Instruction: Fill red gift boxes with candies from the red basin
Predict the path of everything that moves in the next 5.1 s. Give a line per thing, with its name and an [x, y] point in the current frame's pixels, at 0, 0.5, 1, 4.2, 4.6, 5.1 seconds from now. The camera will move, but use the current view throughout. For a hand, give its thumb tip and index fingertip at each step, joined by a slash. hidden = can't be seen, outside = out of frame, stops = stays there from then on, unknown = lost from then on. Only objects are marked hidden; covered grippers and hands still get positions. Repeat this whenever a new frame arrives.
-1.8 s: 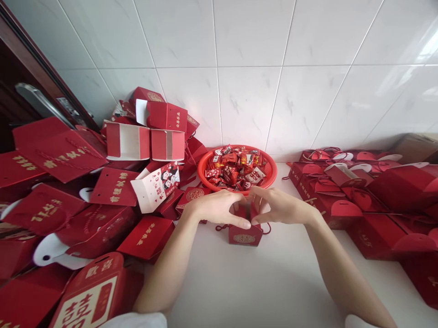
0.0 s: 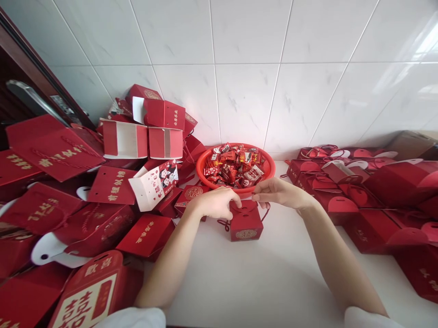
small red gift box with gold emblem and cord handles: [246, 221] [249, 210] [255, 210] hidden hidden hidden
left hand: [230, 218]/[239, 209] [243, 187]/[245, 176] [250, 184]/[253, 176] [264, 209]/[269, 200] [173, 159]/[176, 153] [193, 158]/[188, 146]
right hand: [251, 199]/[258, 204] [255, 191]/[260, 198] [254, 197]/[253, 192] unknown

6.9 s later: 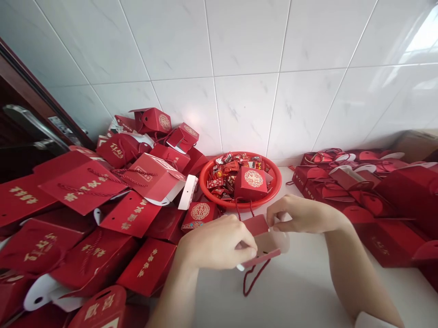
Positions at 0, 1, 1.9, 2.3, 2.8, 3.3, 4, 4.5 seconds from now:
red gift box with cream label and cord handles: [261, 241] [255, 237] [258, 239] [261, 258] [260, 256] [253, 242] stops
small red gift box with round gold emblem: [251, 183] [222, 139] [213, 146] stops
left hand: [248, 251]/[243, 272] [248, 241]/[249, 250] [251, 249]/[258, 219] [252, 275]/[258, 216] [251, 270]/[254, 218] [254, 235]/[261, 212] [241, 182]/[238, 174] [242, 184]/[238, 175]
right hand: [276, 229]/[274, 235] [228, 143]/[229, 136] [262, 227]/[258, 226] [272, 272]/[250, 226] [270, 277]/[250, 232] [261, 180]/[260, 175] [246, 169]/[246, 168] [248, 171]/[246, 169]

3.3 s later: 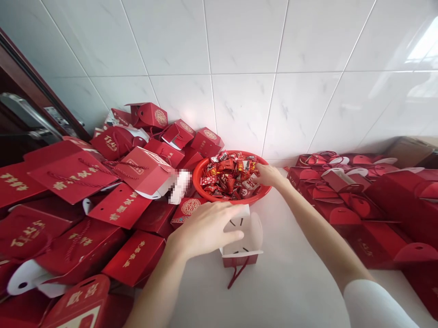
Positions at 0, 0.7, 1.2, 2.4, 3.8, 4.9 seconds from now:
bunch of red and orange wrapped candies: hidden hidden hidden [225, 162] [216, 172] [213, 170]
red candy with white label: hidden hidden hidden hidden [236, 167] [219, 172]
left hand: [240, 232]/[249, 209] [233, 180]/[231, 172] [234, 181]/[231, 173] [222, 167]/[217, 171] [216, 163]/[213, 163] [223, 166]/[220, 164]
right hand: [254, 179]/[253, 174] [240, 167]/[239, 166] [241, 170]/[240, 167] [237, 167]/[237, 168] [233, 163]/[241, 167] [241, 188]/[237, 191]

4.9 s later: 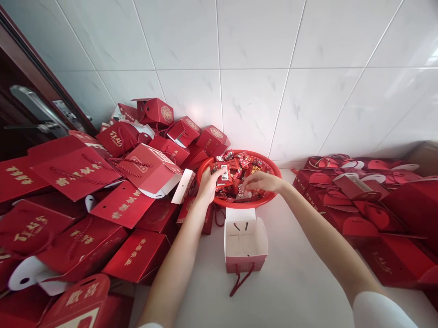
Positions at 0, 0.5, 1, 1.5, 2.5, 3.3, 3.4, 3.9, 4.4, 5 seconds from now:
bunch of red and orange wrapped candies: [218, 170] [219, 170] [220, 170] [220, 170] [218, 171] [227, 173] [231, 178] [226, 182] [245, 203] [252, 200]
red candy with white label: [224, 172] [225, 172] [227, 173] [226, 173] [225, 175] [235, 180] [242, 191] [253, 233] [247, 249] [247, 249]
small red wrapped candies: hidden hidden hidden hidden [254, 175] [237, 249] stops
left hand: [229, 167]/[225, 164] [229, 167]/[226, 164] [229, 168]/[226, 164] [230, 168]/[226, 164] [230, 170]/[225, 165] [241, 176]/[235, 164] [248, 187]/[242, 167] [234, 170]/[235, 166] [253, 182]/[258, 177] [250, 188]/[248, 162]
right hand: [247, 190]/[242, 193] [254, 180]/[243, 182] [240, 202]/[241, 197] [229, 190]/[232, 195] [248, 177]/[255, 174] [245, 194]/[252, 199] [252, 185]/[258, 187] [251, 216]/[255, 220] [249, 189]/[250, 178] [258, 181]/[260, 191]

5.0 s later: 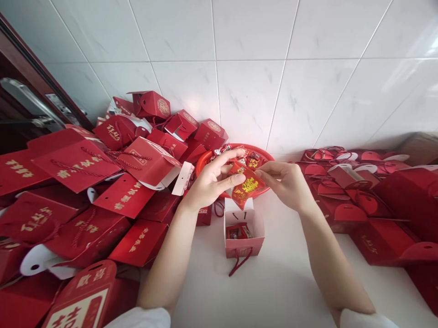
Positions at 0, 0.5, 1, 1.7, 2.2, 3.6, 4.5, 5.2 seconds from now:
red gift box with cream label and cord handles: [244, 234] [244, 234] [243, 235] [249, 243] [251, 238] [250, 236] [259, 242] [269, 241]
bunch of red and orange wrapped candies: [246, 183] [252, 181] [243, 239] [243, 239] [243, 239] hidden hidden hidden
left hand: [246, 177]/[244, 152] [245, 180]/[244, 162] [228, 212]/[225, 212] [228, 237]/[239, 210] [233, 230]/[249, 208] [253, 229]/[256, 213] [263, 232]/[255, 220] [286, 217]/[287, 193]
right hand: [253, 170]/[256, 180] [257, 171]/[262, 181] [248, 205]/[244, 207] [269, 275]/[254, 226] [272, 231]/[268, 224] [263, 225]/[253, 220] [290, 219]/[293, 225] [269, 226]/[268, 220]

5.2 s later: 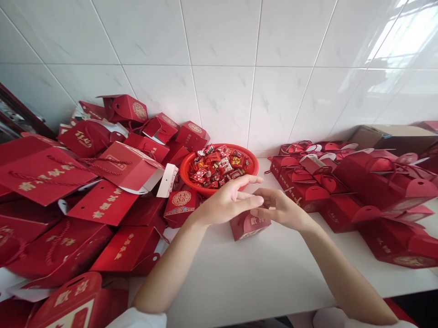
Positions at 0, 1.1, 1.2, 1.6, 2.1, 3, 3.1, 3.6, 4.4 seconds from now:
red gift box with cream label and cord handles: [249, 221] [341, 169] [337, 171] [335, 172] stops
red gift box with white rounded flaps and cord handles: [129, 168] [129, 168] [129, 168] [129, 168] [129, 168] [152, 151] [176, 159] [234, 215] [226, 217]
left hand: [262, 199]/[264, 181] [248, 185]/[251, 170] [247, 183]/[250, 167] [245, 186]/[249, 174] [174, 157]/[172, 148] [163, 156]/[146, 134] [181, 165]/[165, 134] [209, 218]/[230, 213] [217, 221]/[222, 208]
right hand: [250, 211]/[249, 207] [350, 148]/[353, 146] [343, 152]/[343, 150] [339, 154]/[340, 153] [243, 165]/[237, 164] [178, 144]/[159, 129] [196, 151]/[173, 134] [258, 203]/[239, 185] [243, 190]/[230, 184]

